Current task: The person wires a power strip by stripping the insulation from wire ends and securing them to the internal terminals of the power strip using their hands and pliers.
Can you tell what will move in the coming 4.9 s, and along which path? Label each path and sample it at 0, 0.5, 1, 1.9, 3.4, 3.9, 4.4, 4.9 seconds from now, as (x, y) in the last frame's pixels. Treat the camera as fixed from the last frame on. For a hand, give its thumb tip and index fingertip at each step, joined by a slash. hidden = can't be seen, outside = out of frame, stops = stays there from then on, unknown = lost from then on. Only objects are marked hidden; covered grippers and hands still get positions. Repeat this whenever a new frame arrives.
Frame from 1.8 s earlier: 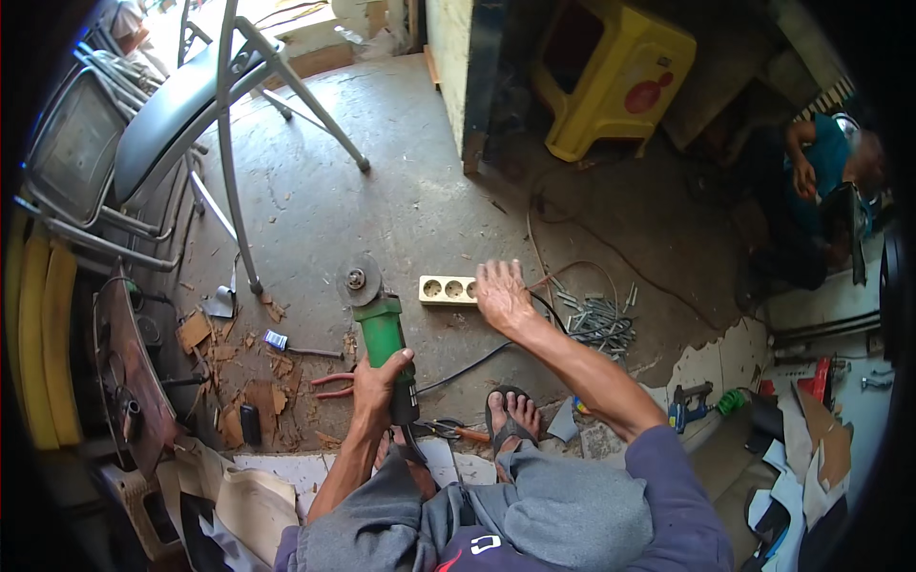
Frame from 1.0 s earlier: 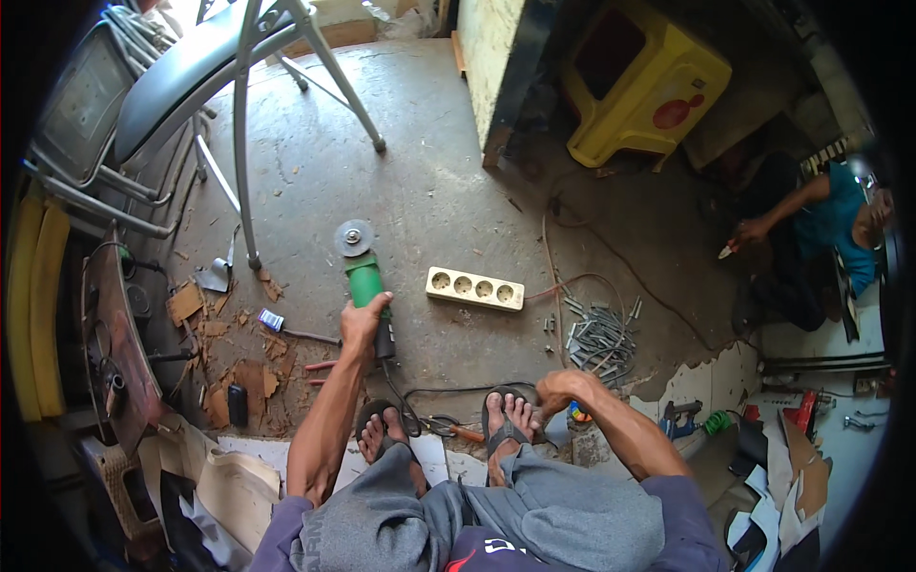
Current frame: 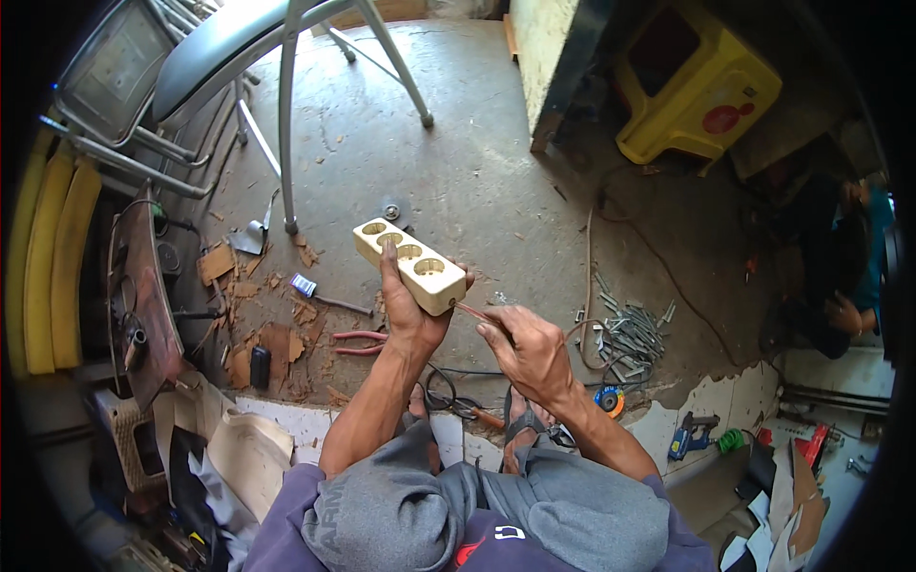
cream four-socket power strip: (409, 263) (345, 265) (392, 311) (359, 305) (311, 291) (354, 295) (422, 312) (202, 291)
long red electrical cord: (494, 320) (468, 330) (535, 321) (547, 312) (494, 329) (496, 331) (513, 357) (464, 353)
left hand: (381, 245)/(429, 248) (315, 252)/(343, 242) (394, 350)/(424, 309) (365, 342)/(408, 308) (344, 327)/(350, 282) (392, 336)/(394, 296) (452, 383)/(445, 345) (241, 303)/(227, 293)
right hand: (485, 328)/(490, 310) (485, 348)/(487, 337) (473, 326)/(470, 313) (461, 351)/(473, 339) (481, 349)/(498, 348) (482, 351)/(496, 349) (462, 369)/(475, 363) (483, 365)/(494, 359)

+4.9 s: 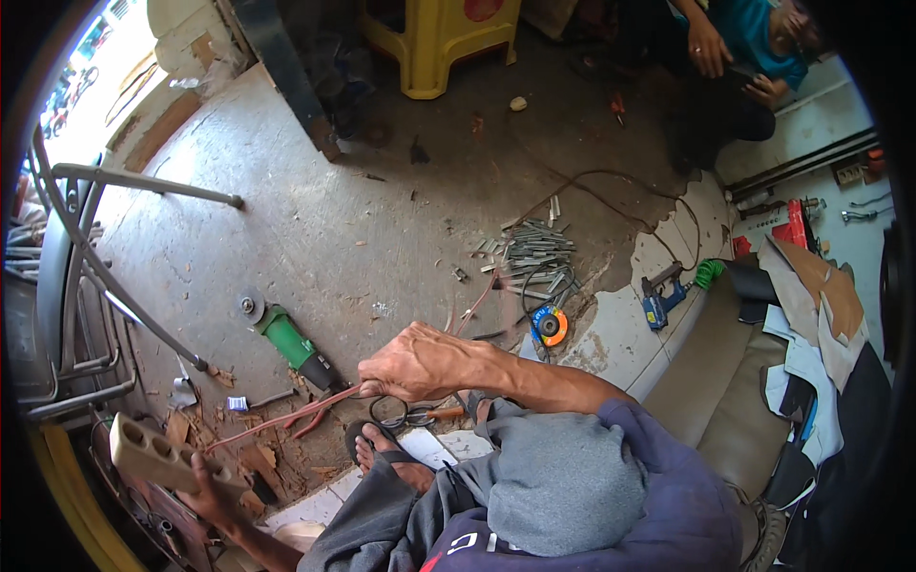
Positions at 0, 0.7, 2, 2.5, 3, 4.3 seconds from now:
cream four-socket power strip: (169, 462) (104, 500) (163, 444) (167, 444) (193, 443) (332, 399)
long red electrical cord: (336, 398) (340, 388) (383, 345) (353, 363) (340, 359) (398, 331)
left hand: (191, 455)/(182, 453) (139, 471)/(124, 467) (182, 438)/(172, 436) (193, 433)/(178, 435) (203, 435)/(206, 430) (357, 412)/(339, 394)
right hand: (368, 393)/(382, 378) (436, 356)/(432, 344) (478, 292)/(485, 317) (485, 284)/(494, 308) (499, 261)/(507, 287) (425, 352)/(422, 344)

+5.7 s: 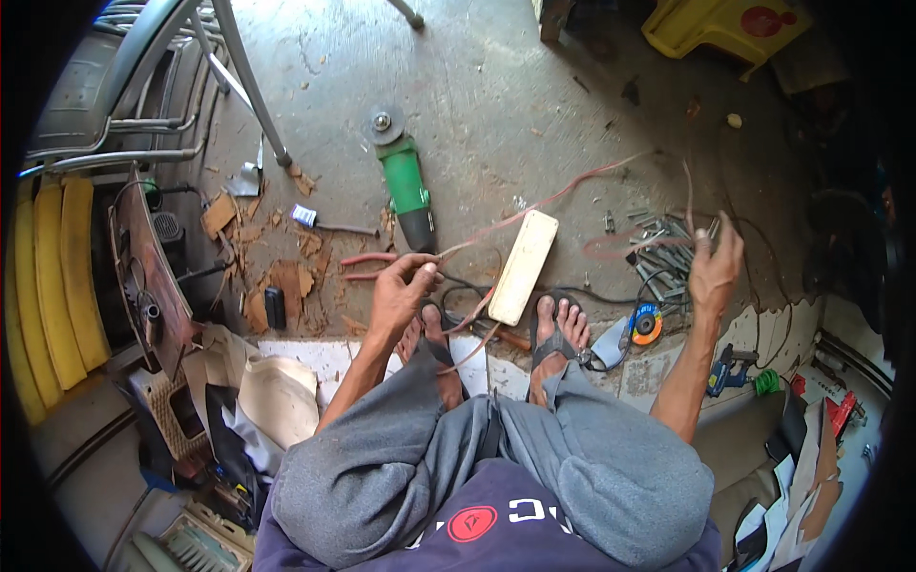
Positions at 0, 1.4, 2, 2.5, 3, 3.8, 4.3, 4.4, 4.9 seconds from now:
cream four-socket power strip: (522, 267) (611, 319) (633, 320) (641, 324) (635, 304) (672, 306) (632, 301) (640, 302) (649, 299)
long red electrical cord: (551, 197) (479, 310) (471, 297) (471, 297) (467, 321) (477, 279) (472, 273) (470, 269) (469, 249)
left hand: (432, 267)/(436, 263) (408, 312)/(406, 323) (375, 285)/(375, 297) (365, 270)/(379, 279) (442, 281)/(449, 281) (372, 254)/(383, 278) (356, 247)/(378, 262) (354, 248)/(373, 262) (341, 255)/(353, 256)
right hand: (708, 229)/(715, 219) (595, 296)/(601, 310) (623, 293)/(630, 314) (633, 297)/(640, 315) (494, 333)/(486, 324) (594, 285)/(602, 297) (626, 271)/(629, 281) (634, 266)/(637, 275) (670, 252)/(673, 263)

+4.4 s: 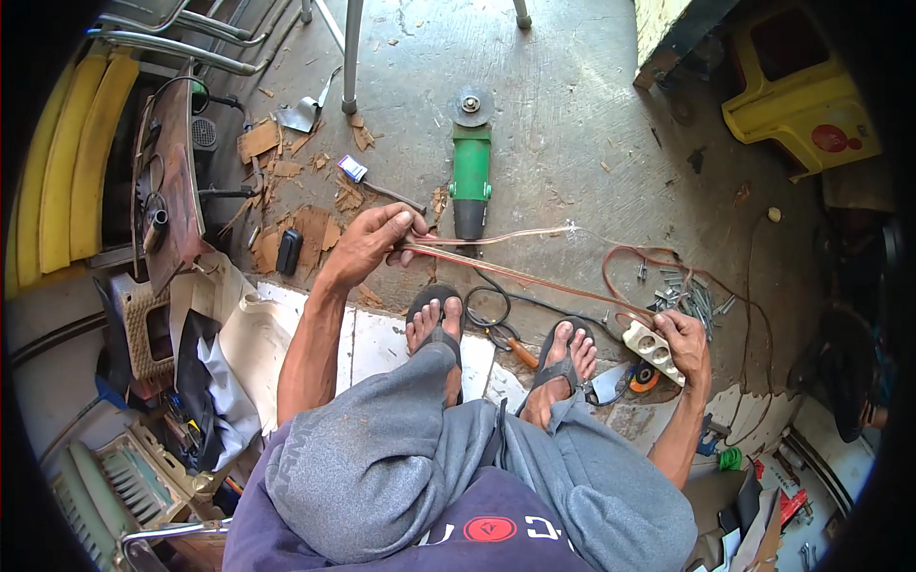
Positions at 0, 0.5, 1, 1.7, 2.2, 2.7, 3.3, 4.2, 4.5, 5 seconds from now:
long red electrical cord: (515, 275) (518, 255) (532, 263) (549, 269) (547, 265) (517, 275) (545, 283) stops
left hand: (411, 217)/(423, 237) (397, 219)/(406, 224) (386, 215)/(391, 211) (373, 197)/(377, 194) (379, 210)/(385, 207) (359, 218)/(366, 214) (488, 246)/(496, 236) (542, 285)/(538, 276) (544, 286)/(541, 278) (549, 290)/(550, 277)
right hand: (658, 318)/(656, 326) (689, 314)/(686, 325) (699, 331)/(697, 341) (696, 334)/(693, 350) (689, 338)/(692, 331) (545, 302)/(546, 278) (576, 289)/(570, 270) (560, 288)/(561, 278) (555, 289)/(556, 278) (551, 290)/(552, 277)

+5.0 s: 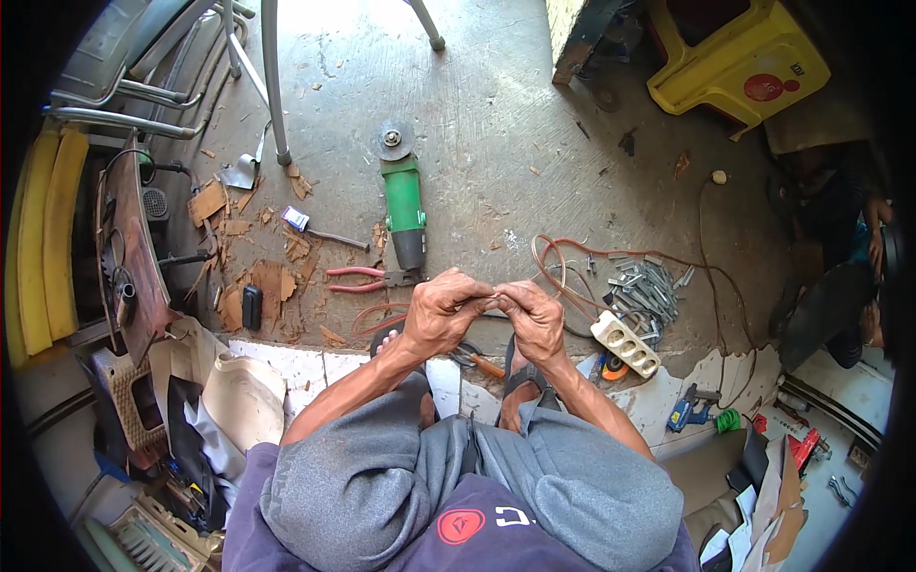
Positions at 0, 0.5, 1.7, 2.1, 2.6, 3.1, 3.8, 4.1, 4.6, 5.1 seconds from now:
long red electrical cord: (495, 295) (494, 294) (472, 276) (494, 276) (512, 301) (500, 270) (505, 288) (500, 285) (488, 287) (482, 292)
left hand: (493, 304)/(492, 291) (480, 300)/(478, 293) (446, 283)/(443, 280) (454, 289)/(450, 287) (500, 318)/(500, 306) (493, 264)/(490, 258) (501, 301)/(498, 288) (498, 303)/(497, 293) (488, 306)/(490, 297) (483, 309)/(483, 301)
right hand: (498, 302)/(496, 290) (515, 305)/(517, 289) (465, 370)/(456, 357) (530, 356)/(538, 335) (519, 318)/(508, 299) (503, 281)/(502, 264) (512, 299)/(506, 297) (510, 301)/(507, 301) (496, 301)/(494, 299) (490, 306)/(493, 303)

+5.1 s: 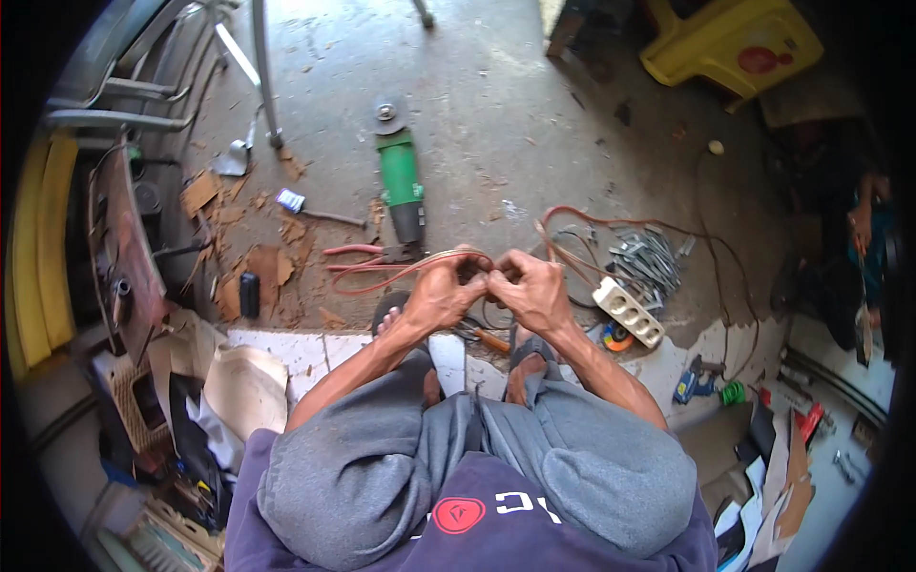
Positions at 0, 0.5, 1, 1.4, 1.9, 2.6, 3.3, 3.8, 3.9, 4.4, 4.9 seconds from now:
long red electrical cord: (484, 262) (476, 237) (480, 227) (478, 222) (485, 219) (487, 226) (483, 223) (468, 197) (467, 200) (456, 203) (466, 197)
orange-handled pliers: (487, 339) (468, 331) (517, 253) (500, 244) (494, 241) (492, 248) (490, 244) (485, 220) (484, 219) (487, 226) (481, 229)
left hand: (485, 279)/(484, 271) (476, 236)/(475, 229) (478, 231)/(474, 224) (479, 231)/(470, 226) (488, 239)/(477, 233) (494, 262)/(488, 256) (487, 256)/(485, 252) (479, 220)/(482, 215) (473, 216)/(478, 211) (468, 211)/(467, 210) (467, 218)/(468, 208)
right hand: (492, 275)/(495, 273) (487, 340)/(486, 325) (519, 262)/(521, 249) (501, 247)/(508, 250) (495, 254)/(507, 253) (494, 258)/(503, 259) (493, 248)/(504, 254) (490, 231)/(495, 230) (490, 232)/(494, 227) (499, 243)/(498, 225) (485, 237)/(491, 229)

